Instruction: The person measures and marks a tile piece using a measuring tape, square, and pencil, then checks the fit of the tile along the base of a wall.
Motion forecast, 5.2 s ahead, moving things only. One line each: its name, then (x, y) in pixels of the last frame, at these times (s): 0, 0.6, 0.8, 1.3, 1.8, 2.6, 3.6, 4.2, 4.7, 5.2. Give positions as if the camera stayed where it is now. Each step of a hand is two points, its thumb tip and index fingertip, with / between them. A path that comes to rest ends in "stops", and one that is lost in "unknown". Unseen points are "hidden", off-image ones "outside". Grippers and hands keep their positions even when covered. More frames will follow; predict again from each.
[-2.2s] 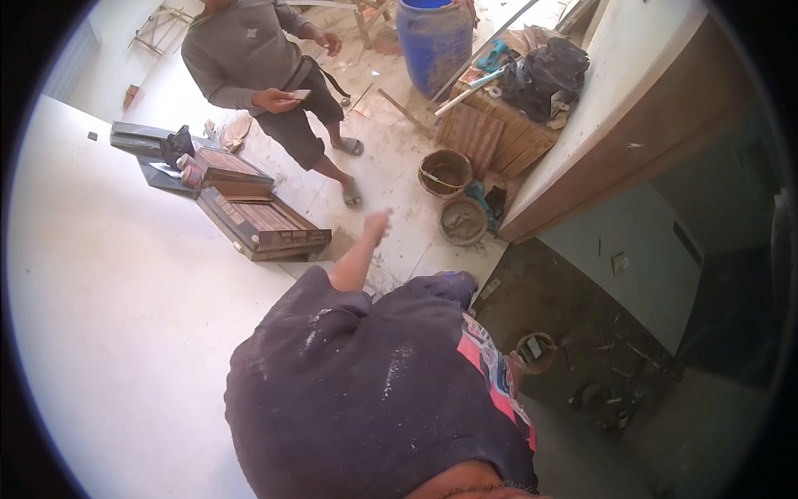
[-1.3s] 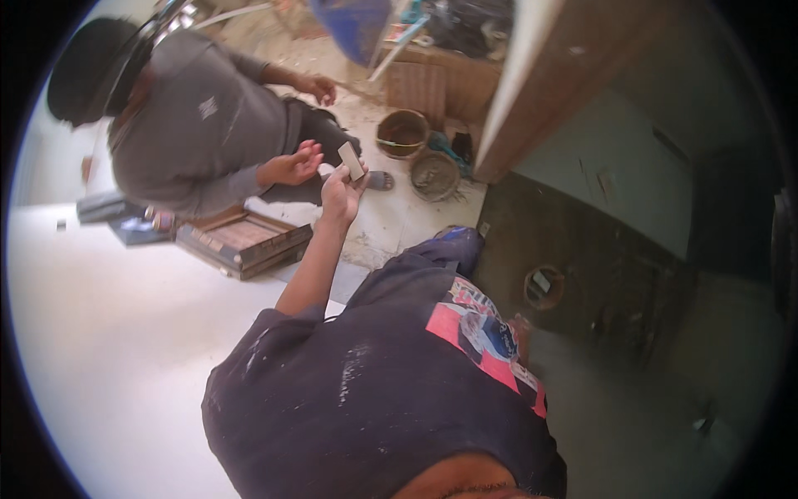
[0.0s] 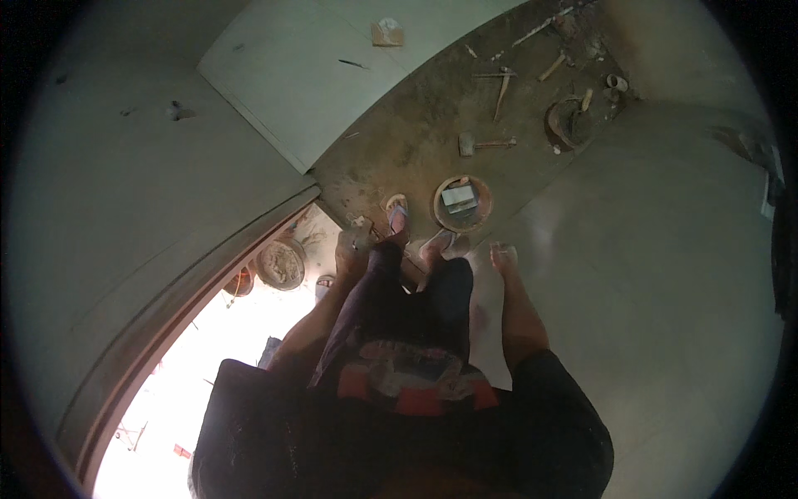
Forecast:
small rectangular tile piece: (358, 241) (385, 245) (387, 241) (394, 226) (357, 201) (317, 174) stops
bucket with water and tile pieces: (463, 203) (462, 211) (459, 213) (464, 204) (467, 142) (450, 18) (441, 6) (436, 8) (405, 43) (405, 43)
left hand: (370, 236)/(364, 231) (400, 235)/(390, 225) (402, 231)/(393, 222) (403, 223)/(396, 215) (390, 208)/(382, 208) (325, 170)/(318, 172) (318, 170)/(310, 179) (317, 163)/(310, 169) stops
right hand: (489, 244)/(489, 247) (480, 222)/(479, 224) (483, 227)/(482, 232) (485, 219)/(483, 224) (493, 141)/(490, 144) outside outside outside (326, 140)/(324, 136) (315, 167)/(314, 163)

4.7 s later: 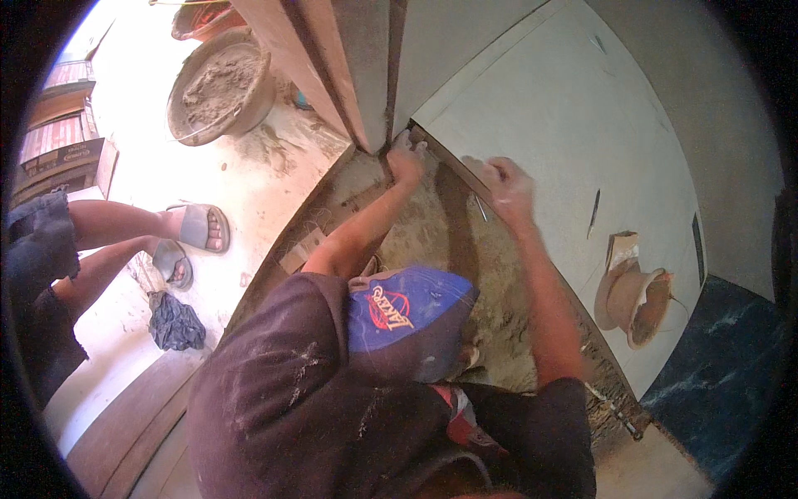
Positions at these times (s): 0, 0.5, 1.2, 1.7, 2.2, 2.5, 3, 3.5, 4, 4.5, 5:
left hand: (420, 146)/(404, 132) (414, 142)/(409, 133) (411, 135)/(411, 133) (415, 128)/(414, 133) (414, 126)/(409, 134) (416, 126)/(411, 134) (416, 126)/(412, 134) (419, 127)/(412, 135) (422, 129)/(411, 137) (423, 134)/(411, 139) (428, 148)/(422, 140)
right hand: (488, 167)/(492, 162) (421, 140)/(426, 138) (419, 134)/(423, 131) (435, 138)/(440, 134) (498, 181)/(502, 178) (525, 209)/(531, 203) (528, 236)/(530, 229) (528, 237)/(531, 229) (529, 240)/(531, 235) (532, 243)/(536, 235) (538, 247)/(544, 242)

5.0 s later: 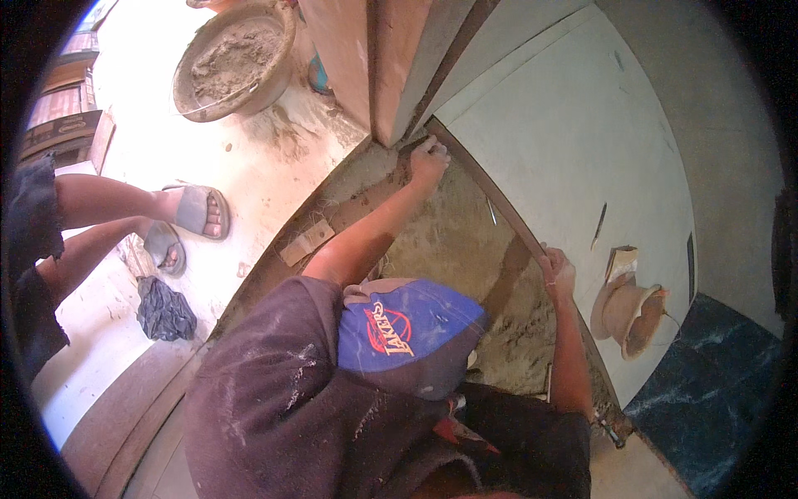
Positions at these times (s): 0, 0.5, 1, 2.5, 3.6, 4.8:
left hand: (445, 146)/(438, 138) (455, 151)/(439, 137) (449, 147)/(434, 134) (436, 128)/(425, 126) stops

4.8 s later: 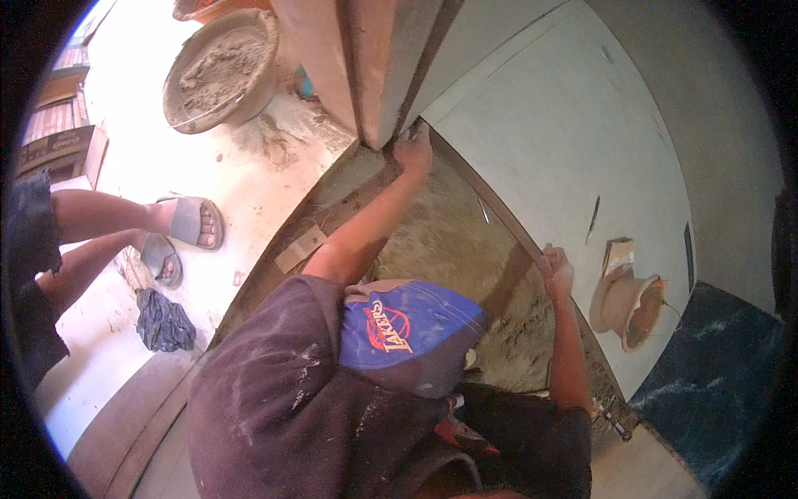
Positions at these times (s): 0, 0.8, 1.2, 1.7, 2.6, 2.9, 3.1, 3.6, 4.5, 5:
right hand: (543, 255)/(548, 255) (545, 257)/(548, 257) (559, 244)/(566, 242) (579, 241)/(592, 233) (587, 239)/(600, 235) (582, 233)/(591, 227) (581, 235)/(591, 227) (578, 237)/(587, 228) (575, 241)/(584, 230) (576, 234)/(581, 227)

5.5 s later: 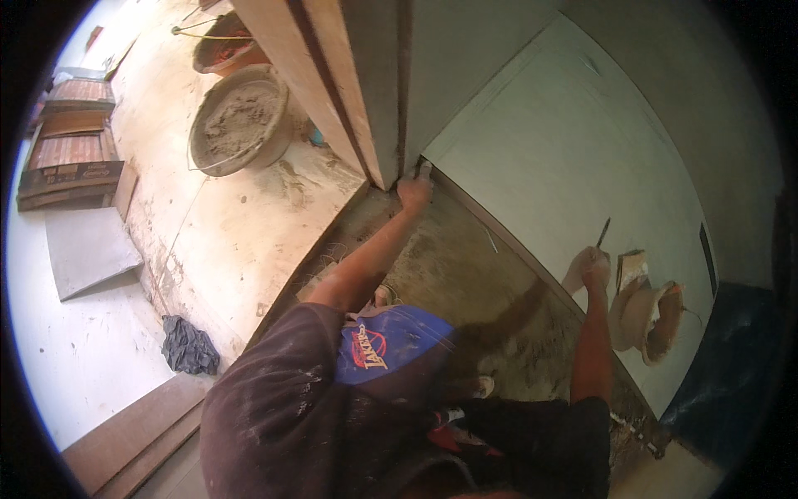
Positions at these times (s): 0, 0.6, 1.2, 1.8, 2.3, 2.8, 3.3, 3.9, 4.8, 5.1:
dark pencil: (602, 236) (597, 228) (594, 222) (568, 209) (563, 208) stops
left hand: (421, 166)/(411, 178) (427, 161)/(418, 171) (435, 161)/(425, 171) (431, 164)/(421, 170) (429, 160)/(422, 175) (430, 161)/(421, 175) (432, 165)/(424, 180) (428, 161)/(413, 163) (427, 160)/(418, 171) (428, 163)/(416, 172)
right hand: (583, 249)/(587, 241) (588, 249)/(590, 244) (595, 242)/(592, 240) (575, 233)/(573, 229) (571, 234)/(569, 228) (569, 236)/(567, 231) (569, 237)/(568, 234) (568, 234)/(569, 234) stops

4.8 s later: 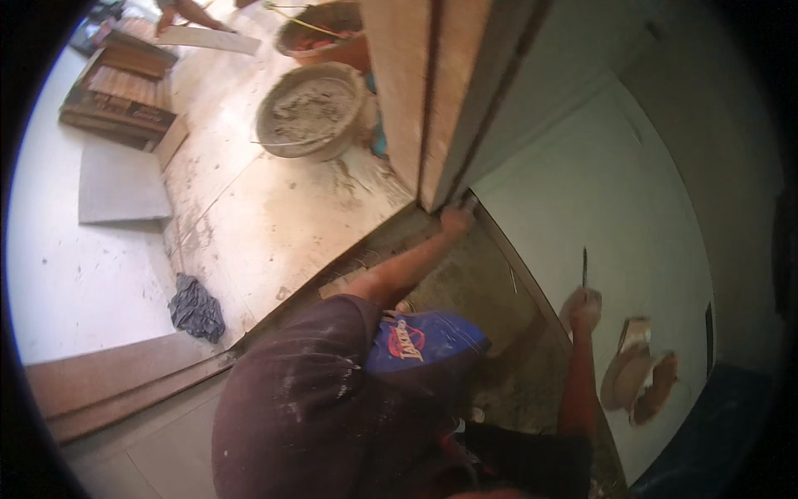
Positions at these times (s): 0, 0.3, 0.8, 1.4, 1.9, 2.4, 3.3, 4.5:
small rectangular tile piece: (469, 201) (468, 203) (470, 209) (456, 218) (446, 227) (446, 227) (446, 227) hidden
measuring tape: hidden hidden hidden hidden (233, 96) (266, 171) (441, 276) (519, 289)
left hand: (473, 200)/(461, 209) (473, 203)/(460, 209) (474, 210)/(461, 209) (461, 224)/(451, 219) (357, 216)/(354, 210) (276, 174)/(252, 161) (447, 272)/(452, 274) (465, 207)/(466, 208)
right hand: (581, 293)/(584, 292) (580, 292)/(579, 291) (583, 293)/(585, 291) (581, 291)/(583, 290) (581, 294)/(584, 291) (580, 284)/(584, 280) (442, 296)/(454, 263) (516, 287)/(529, 293)

